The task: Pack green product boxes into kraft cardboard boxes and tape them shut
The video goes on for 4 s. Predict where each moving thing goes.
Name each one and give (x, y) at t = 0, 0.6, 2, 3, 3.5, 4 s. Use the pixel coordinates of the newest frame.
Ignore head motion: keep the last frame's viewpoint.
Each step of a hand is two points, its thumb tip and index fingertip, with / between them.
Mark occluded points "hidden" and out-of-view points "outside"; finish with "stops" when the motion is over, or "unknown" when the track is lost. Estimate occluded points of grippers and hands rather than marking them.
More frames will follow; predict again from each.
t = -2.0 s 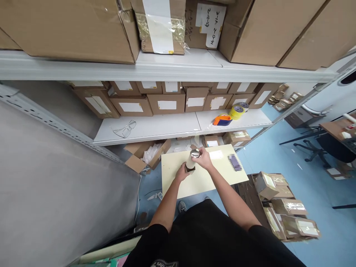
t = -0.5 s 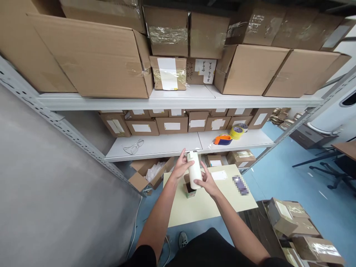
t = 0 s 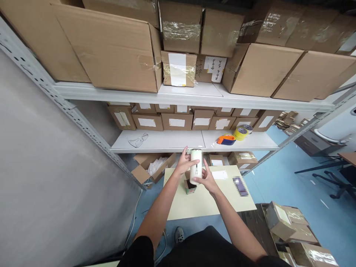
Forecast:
white tumbler: (196, 167) (191, 171) (190, 181) hidden hidden hidden
green product box with white lid: (190, 187) (190, 187) (190, 184) (191, 184) (190, 184) (175, 174)
left hand: (199, 161)/(187, 146) (192, 167)/(188, 156) (191, 183)/(189, 177) (189, 187)/(192, 184) (189, 186)/(184, 180) (176, 173)/(173, 168)
right hand: (195, 178)/(204, 159) (198, 182)/(201, 172) (193, 184)/(193, 183) (194, 185)/(196, 185) (192, 184)/(192, 186) (175, 174)/(175, 175)

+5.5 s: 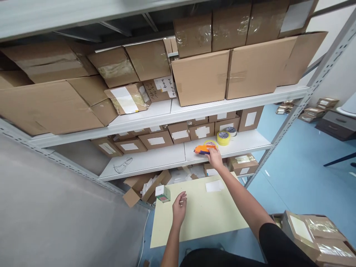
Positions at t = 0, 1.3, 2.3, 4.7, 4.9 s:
orange and blue tape dispenser: (205, 149) (231, 209) (234, 212) stops
left hand: (186, 196)/(186, 192) (182, 225)/(181, 223) outside unknown
right hand: (206, 154)/(206, 151) (230, 215)/(231, 206) outside unknown

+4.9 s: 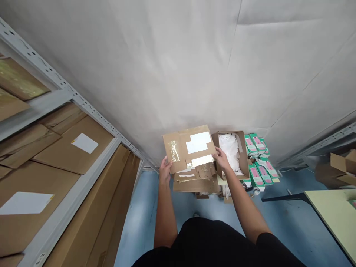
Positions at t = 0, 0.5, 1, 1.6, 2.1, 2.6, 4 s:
kraft cardboard box: (190, 148) (269, 154) outside outside outside outside outside
left hand: (172, 161)/(169, 156) (232, 157)/(224, 146) (314, 174)/(304, 160) outside outside outside outside
right hand: (212, 154)/(213, 147) (293, 168)/(290, 158) outside outside outside outside outside

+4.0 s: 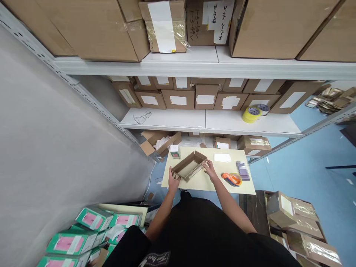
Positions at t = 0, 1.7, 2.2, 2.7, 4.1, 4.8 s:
orange and blue tape dispenser: (231, 179) (231, 179) (231, 179) hidden (226, 167) (212, 170)
kraft cardboard box: (189, 166) (186, 171) (188, 170) (187, 169) (201, 171) (199, 172)
right hand: (203, 162)/(205, 160) (198, 175)/(197, 173) (205, 171)/(205, 165) unknown

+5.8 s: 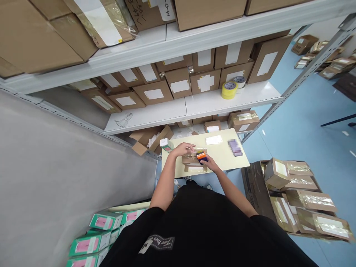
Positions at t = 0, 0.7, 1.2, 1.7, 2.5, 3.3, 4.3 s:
orange and blue tape dispenser: (202, 158) (200, 157) (202, 155) (203, 154) (199, 154) (198, 154) (210, 156)
left hand: (192, 153)/(194, 153) (176, 153)/(181, 149) (177, 157)/(179, 154) (178, 154)/(180, 150) (177, 155)/(179, 152) (186, 157)/(185, 153) (186, 153)/(186, 154)
right hand: (200, 161)/(200, 157) (199, 161)/(199, 156) (200, 154)/(206, 156) (201, 153)/(208, 154) (198, 153)/(205, 154) (196, 153)/(204, 154) (206, 154)/(216, 153)

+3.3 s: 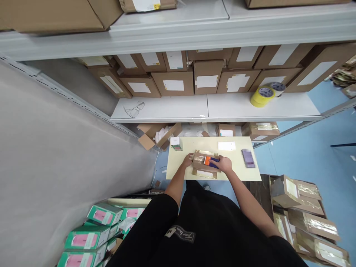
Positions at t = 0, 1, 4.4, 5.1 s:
orange and blue tape dispenser: (211, 161) (224, 164) (236, 168) (236, 168)
left hand: (194, 160)/(194, 155) (196, 156)/(195, 156) (198, 171)/(190, 155) (198, 168)/(196, 160)
right hand: (210, 160)/(218, 162) (221, 163)/(230, 163) (219, 172)/(216, 161) (214, 165)/(212, 161)

